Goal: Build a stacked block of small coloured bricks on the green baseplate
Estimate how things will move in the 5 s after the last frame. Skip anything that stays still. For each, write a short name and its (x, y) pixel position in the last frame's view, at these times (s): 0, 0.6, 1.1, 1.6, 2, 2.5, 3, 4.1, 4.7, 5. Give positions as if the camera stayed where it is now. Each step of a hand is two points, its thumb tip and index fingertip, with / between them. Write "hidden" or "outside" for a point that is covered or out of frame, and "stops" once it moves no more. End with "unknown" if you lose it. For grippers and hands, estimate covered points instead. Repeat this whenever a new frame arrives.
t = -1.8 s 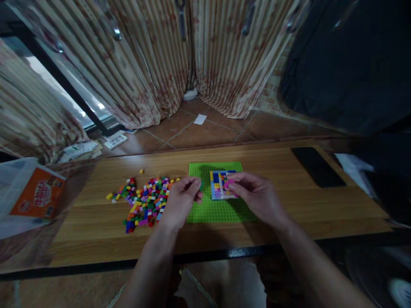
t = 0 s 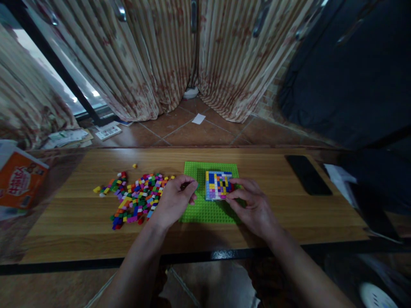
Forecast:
dark green brick: hidden (205, 188) (212, 187) (218, 186) (220, 191) (222, 188) (222, 188) (193, 192) (177, 193) hidden
lilac brick: hidden hidden (208, 186) (191, 182) hidden hidden hidden (177, 176) stops
left hand: (198, 183)/(198, 188) (208, 184)/(205, 187) (214, 189)/(212, 190) (195, 184)/(193, 185) (166, 183)/(167, 189) (165, 183)/(167, 189) (162, 181)/(165, 182) (182, 179)/(182, 176) (180, 176)/(180, 176) (182, 176)/(183, 176)
right hand: (229, 197)/(228, 202) (229, 192)/(225, 192) (211, 192)/(209, 188) (219, 189)/(215, 183) (224, 195)/(220, 193) (225, 191)/(222, 191) (224, 191)/(221, 188) (196, 196)/(188, 193) (179, 196)/(173, 192) (182, 197)/(173, 198)

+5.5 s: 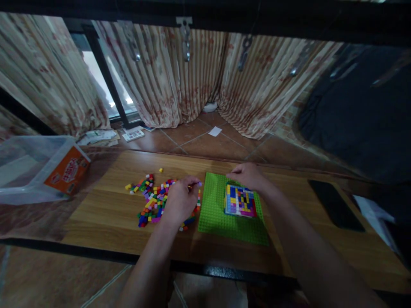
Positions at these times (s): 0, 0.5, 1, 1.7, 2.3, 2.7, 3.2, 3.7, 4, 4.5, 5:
lilac brick: (200, 184) (191, 185) hidden hidden hidden hidden hidden hidden hidden hidden hidden
small green brick: hidden hidden hidden hidden hidden hidden hidden hidden hidden (224, 196) (242, 206)
left hand: (198, 186)/(204, 187) (188, 187)/(195, 187) (177, 201)/(188, 195) (184, 183)/(188, 181) (187, 181)/(191, 182) (187, 182)/(190, 181) (196, 200)/(204, 202) (190, 207)/(202, 207) (191, 203)/(200, 204) (222, 201)/(225, 198) (244, 207)/(242, 202)
right hand: (228, 178)/(231, 182) (229, 177)/(226, 177) (241, 204)/(243, 199) (252, 205)/(242, 202) (241, 215)/(235, 212) (240, 212)/(239, 210) (238, 211)/(239, 212) (240, 212)/(237, 211) (240, 211)/(236, 211) (251, 206)/(248, 204) (245, 210)/(241, 206)

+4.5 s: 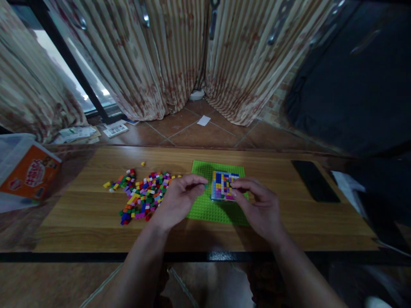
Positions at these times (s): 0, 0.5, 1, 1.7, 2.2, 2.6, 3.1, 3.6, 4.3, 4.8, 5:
green baseplate with stacked brick block: (218, 192) (218, 192) (218, 192) (218, 192) (220, 191) (231, 198) (233, 197) (224, 198) (220, 197) stops
small green brick: (207, 184) (224, 192) (223, 197) (223, 197) hidden hidden hidden hidden hidden hidden hidden
left hand: (205, 188)/(209, 186) (226, 192)/(225, 188) (207, 194)/(212, 194) (209, 197)/(215, 199) (213, 200)/(215, 195) (228, 203)/(225, 200) (221, 192)/(225, 181) (212, 193)/(215, 184) (176, 188)/(179, 191) (168, 179)/(173, 182) (168, 180)/(173, 182)
right hand: (233, 190)/(231, 189) (228, 195)/(224, 192) (227, 198)/(225, 198) (226, 196)/(225, 200) (234, 184)/(231, 177) (246, 177)/(241, 181) (246, 184)/(246, 194) (235, 187)/(236, 194) (239, 180)/(237, 176) (176, 219)/(171, 220) (175, 215)/(172, 217)

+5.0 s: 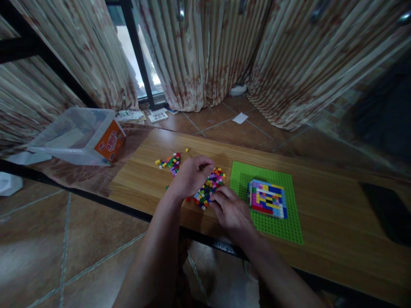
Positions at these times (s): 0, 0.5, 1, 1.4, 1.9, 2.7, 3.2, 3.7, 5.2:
blue brick: hidden hidden hidden (231, 184) (238, 180) (260, 178) stops
dark green brick: hidden hidden hidden (225, 184) (226, 177) hidden hidden hidden (250, 180)
left hand: (213, 167)/(217, 171) (213, 168)/(217, 172) (214, 169)/(218, 173) (226, 176)/(230, 177) (239, 184)/(236, 187) (229, 183)/(232, 184) (239, 187)/(244, 183) (248, 193)/(255, 181) (260, 186)/(257, 191)
right hand: (212, 202)/(208, 203) (212, 205)/(208, 205) (212, 201)/(207, 202) (233, 182)/(228, 182) (237, 181)/(237, 181) (263, 181)/(259, 178) (258, 181)/(257, 179) (259, 180)/(258, 180) (259, 187)/(255, 187)

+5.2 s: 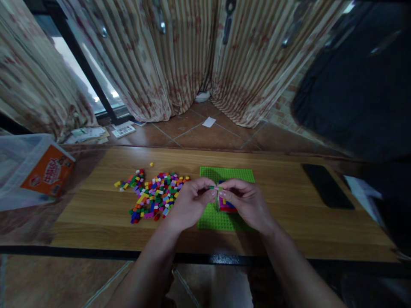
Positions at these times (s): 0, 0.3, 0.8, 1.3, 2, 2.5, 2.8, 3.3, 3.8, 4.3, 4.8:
small yellow brick: (216, 188) (228, 182) (233, 180) (230, 183) stops
left hand: (220, 191)/(220, 196) (219, 188)/(218, 191) (214, 186)/(212, 189) (212, 186)/(211, 189) (213, 188)/(212, 191) (216, 191)/(217, 191) (195, 188)/(199, 192) (164, 187)/(173, 181) (177, 189)/(183, 191) (203, 186)/(206, 188) (219, 186)/(223, 187)
right hand: (218, 192)/(217, 193) (230, 186)/(228, 180) (236, 182)/(233, 182) (232, 184)/(231, 184) (231, 184)/(229, 184) (231, 185)/(228, 184) (236, 182)/(233, 180) (236, 182)/(234, 183) (236, 182)/(232, 184) (239, 178)/(234, 181) (241, 178)/(234, 181)

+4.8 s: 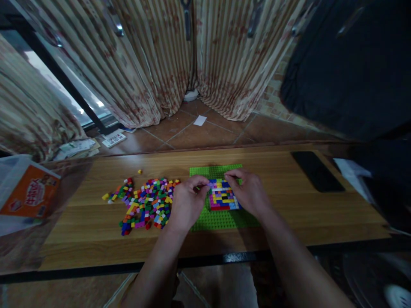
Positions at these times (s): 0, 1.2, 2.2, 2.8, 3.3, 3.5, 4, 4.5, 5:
green brick: hidden hidden hidden hidden hidden hidden (197, 189) (207, 188) (209, 185)
left hand: (207, 186)/(211, 187) (205, 186)/(208, 181) (161, 197)/(169, 197) (145, 210)/(151, 204) (147, 205)/(152, 205) (158, 199)/(157, 202) (199, 190)/(196, 187) (205, 186)/(206, 188) (204, 193)/(211, 188)
right hand: (228, 176)/(223, 179) (211, 181)/(211, 182) (214, 182)/(215, 183) (214, 181)/(214, 183) (232, 164)/(223, 173) (233, 164)/(225, 172) (204, 195)/(197, 192) (212, 188)/(208, 189) (213, 186)/(212, 188)

